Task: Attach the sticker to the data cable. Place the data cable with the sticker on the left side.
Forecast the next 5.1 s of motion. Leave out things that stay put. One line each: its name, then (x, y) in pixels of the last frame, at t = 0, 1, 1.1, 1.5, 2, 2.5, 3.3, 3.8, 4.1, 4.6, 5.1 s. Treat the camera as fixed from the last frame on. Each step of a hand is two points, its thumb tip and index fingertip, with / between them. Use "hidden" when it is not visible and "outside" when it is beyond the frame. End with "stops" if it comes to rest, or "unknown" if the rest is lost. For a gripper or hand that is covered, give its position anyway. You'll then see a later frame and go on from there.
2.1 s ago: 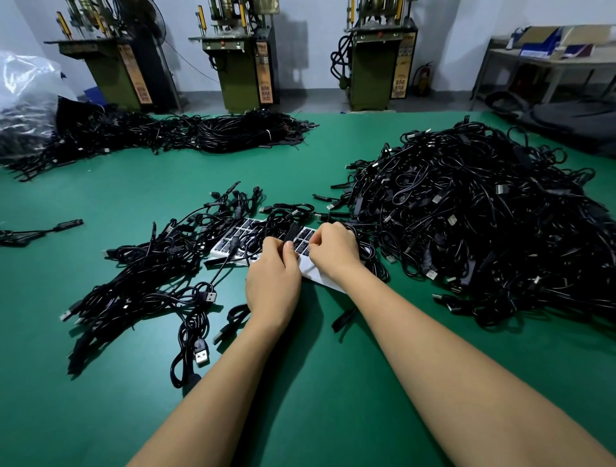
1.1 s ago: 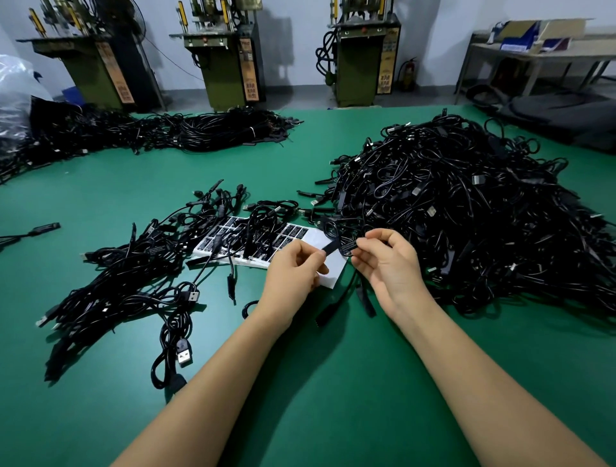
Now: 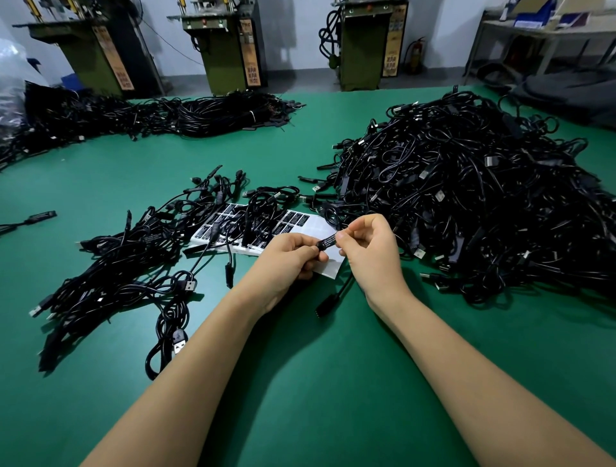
black USB data cable: (315, 250) (317, 251) (318, 250) (320, 246) (321, 247) (325, 247) (323, 241) (329, 242) (324, 243) (326, 243) (166, 294)
small black sticker: (327, 242) (326, 242) (326, 241) (327, 239) (328, 240) (329, 241) (331, 239) (332, 238) (330, 238) (330, 239) (132, 180)
left hand: (315, 249)/(325, 249) (315, 246)/(321, 252) (319, 244)/(322, 253) (320, 239)/(320, 253) (321, 240)/(321, 250) (322, 240)/(323, 250) (321, 240)/(321, 250) (324, 236)/(321, 250) (316, 236)/(316, 252) (325, 242)/(325, 247) (121, 191)/(123, 184)
right hand: (339, 234)/(348, 230) (335, 236)/(343, 232) (334, 236)/(343, 232) (335, 235)/(344, 231) (338, 237)/(349, 234) (338, 236)/(348, 233) (321, 231)/(333, 237) (336, 231)/(333, 237) (342, 230)/(331, 233) (340, 230)/(337, 233) (386, 229)/(379, 227)

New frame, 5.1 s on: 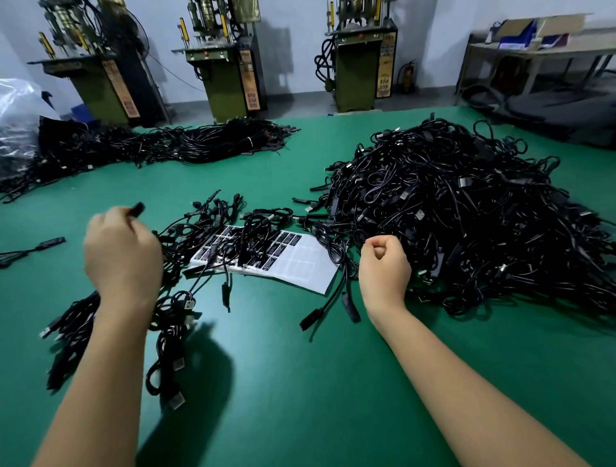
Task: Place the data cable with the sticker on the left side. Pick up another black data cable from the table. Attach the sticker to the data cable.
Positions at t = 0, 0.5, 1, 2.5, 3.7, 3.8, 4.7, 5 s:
black USB data cable: (166, 313) (180, 327) (163, 319) stops
black USB data cable: (344, 272) (344, 272) (343, 273) (208, 278) (211, 326) stops
left hand: (126, 219)/(128, 213) (188, 248)/(190, 240) (316, 313)/(339, 314) (212, 212)/(224, 218) (249, 255)/(265, 262) (251, 254)/(265, 262) (253, 254)/(267, 259) (253, 253)/(267, 258)
right hand: (372, 247)/(365, 245) (368, 251)/(361, 247) (365, 250)/(360, 249) (375, 273)/(353, 249) (291, 243)/(288, 242) (291, 242)/(286, 242) (291, 238)/(291, 243) (287, 241)/(284, 242)

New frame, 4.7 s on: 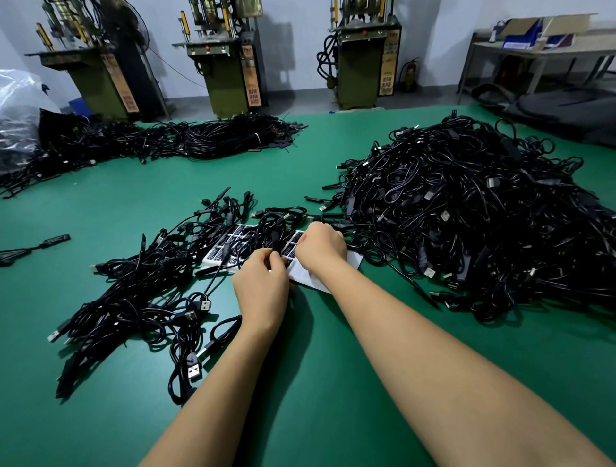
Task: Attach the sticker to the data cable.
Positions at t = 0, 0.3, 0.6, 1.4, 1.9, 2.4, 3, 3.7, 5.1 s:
black USB data cable: (225, 329) (225, 330) (225, 329) (230, 327) (306, 284) (316, 279) (318, 279) (322, 276) (326, 275)
small black sticker: hidden hidden (296, 242) (364, 252) (337, 259) (328, 267) stops
left hand: (270, 255)/(284, 260) (270, 253)/(284, 259) (270, 252)/(283, 257) (304, 254)/(309, 266) (316, 270)/(331, 280) (314, 277)/(332, 280) (314, 275)/(333, 278) (324, 266)/(334, 284) (325, 266)/(336, 280)
right hand: (307, 238)/(306, 243) (303, 241)/(300, 242) (304, 239)/(299, 239) (377, 246)/(382, 243) (348, 251)/(369, 240) (338, 256)/(352, 248) (340, 261)/(353, 253) (340, 259)/(352, 253) (340, 259)/(348, 254)

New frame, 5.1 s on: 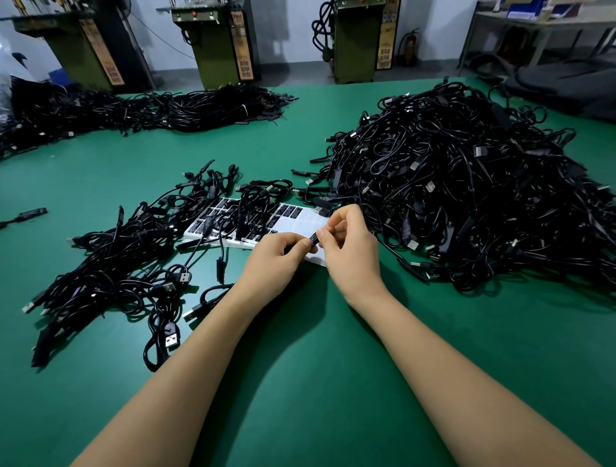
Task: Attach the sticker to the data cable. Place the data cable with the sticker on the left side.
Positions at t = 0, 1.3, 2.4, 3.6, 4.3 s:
black USB data cable: (308, 246) (310, 245) (311, 243) (54, 280) (88, 289)
left hand: (307, 238)/(318, 252) (307, 237)/(317, 252) (309, 240)/(316, 256) (142, 192)/(136, 202) (270, 220)/(267, 220)
right hand: (323, 231)/(330, 226) (324, 232)/(333, 224) (325, 230)/(325, 229) (376, 216)/(374, 212) (357, 231)/(362, 221)

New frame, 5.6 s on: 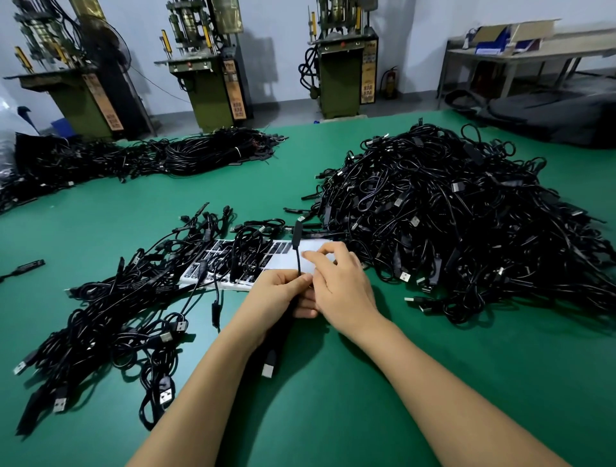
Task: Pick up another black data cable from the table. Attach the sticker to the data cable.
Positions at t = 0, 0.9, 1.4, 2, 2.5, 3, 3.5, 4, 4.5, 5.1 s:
black USB data cable: (283, 318) (280, 336) (277, 343) (294, 381) (299, 386) (300, 386) (299, 388) (299, 388) (299, 389) (291, 380)
left hand: (311, 275)/(319, 288) (308, 267)/(309, 281) (275, 274)/(272, 280) (286, 300)/(285, 291) (292, 294)/(295, 283) (291, 294)/(292, 282) (292, 301)/(295, 294) (296, 330)/(299, 318) (295, 331)/(297, 316) (289, 286)/(287, 294)
right hand: (319, 270)/(305, 259) (317, 253)/(316, 268) (306, 275)/(303, 275) (269, 270)/(272, 270) (284, 258)/(279, 255) (282, 261)/(281, 260) (284, 265)/(280, 266) (285, 266)/(279, 267) (281, 266)/(271, 265) (311, 246)/(311, 240)

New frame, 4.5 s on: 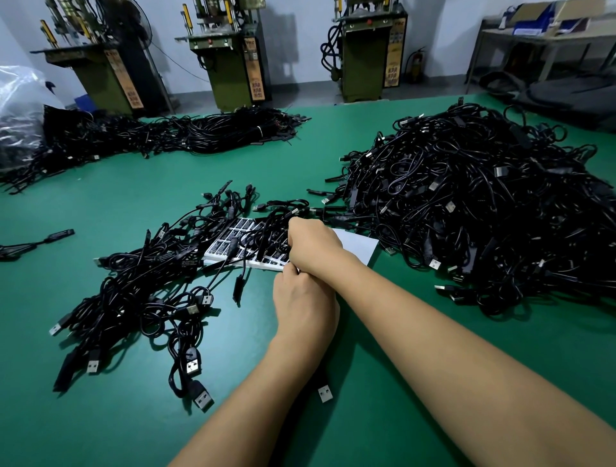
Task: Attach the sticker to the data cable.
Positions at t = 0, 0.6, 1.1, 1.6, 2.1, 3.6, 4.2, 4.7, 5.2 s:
black USB data cable: (320, 369) (313, 360) (302, 324) (284, 322) (286, 319) (291, 320) (302, 321) stops
small black sticker: hidden (329, 232) (360, 239) (349, 242) (341, 250) stops
left hand: (319, 311)/(323, 297) (314, 267)/(312, 274) (322, 253)/(329, 251) (327, 264)/(340, 258) (327, 262)/(338, 260) (332, 255)/(340, 261) (333, 251)/(343, 263) (331, 254)/(342, 267) (329, 252)/(342, 261)
right hand: (306, 246)/(296, 245) (339, 227)/(340, 220) (365, 236)/(368, 230) (355, 236)/(361, 231) (348, 242)/(355, 238) (347, 245)/(353, 240) stops

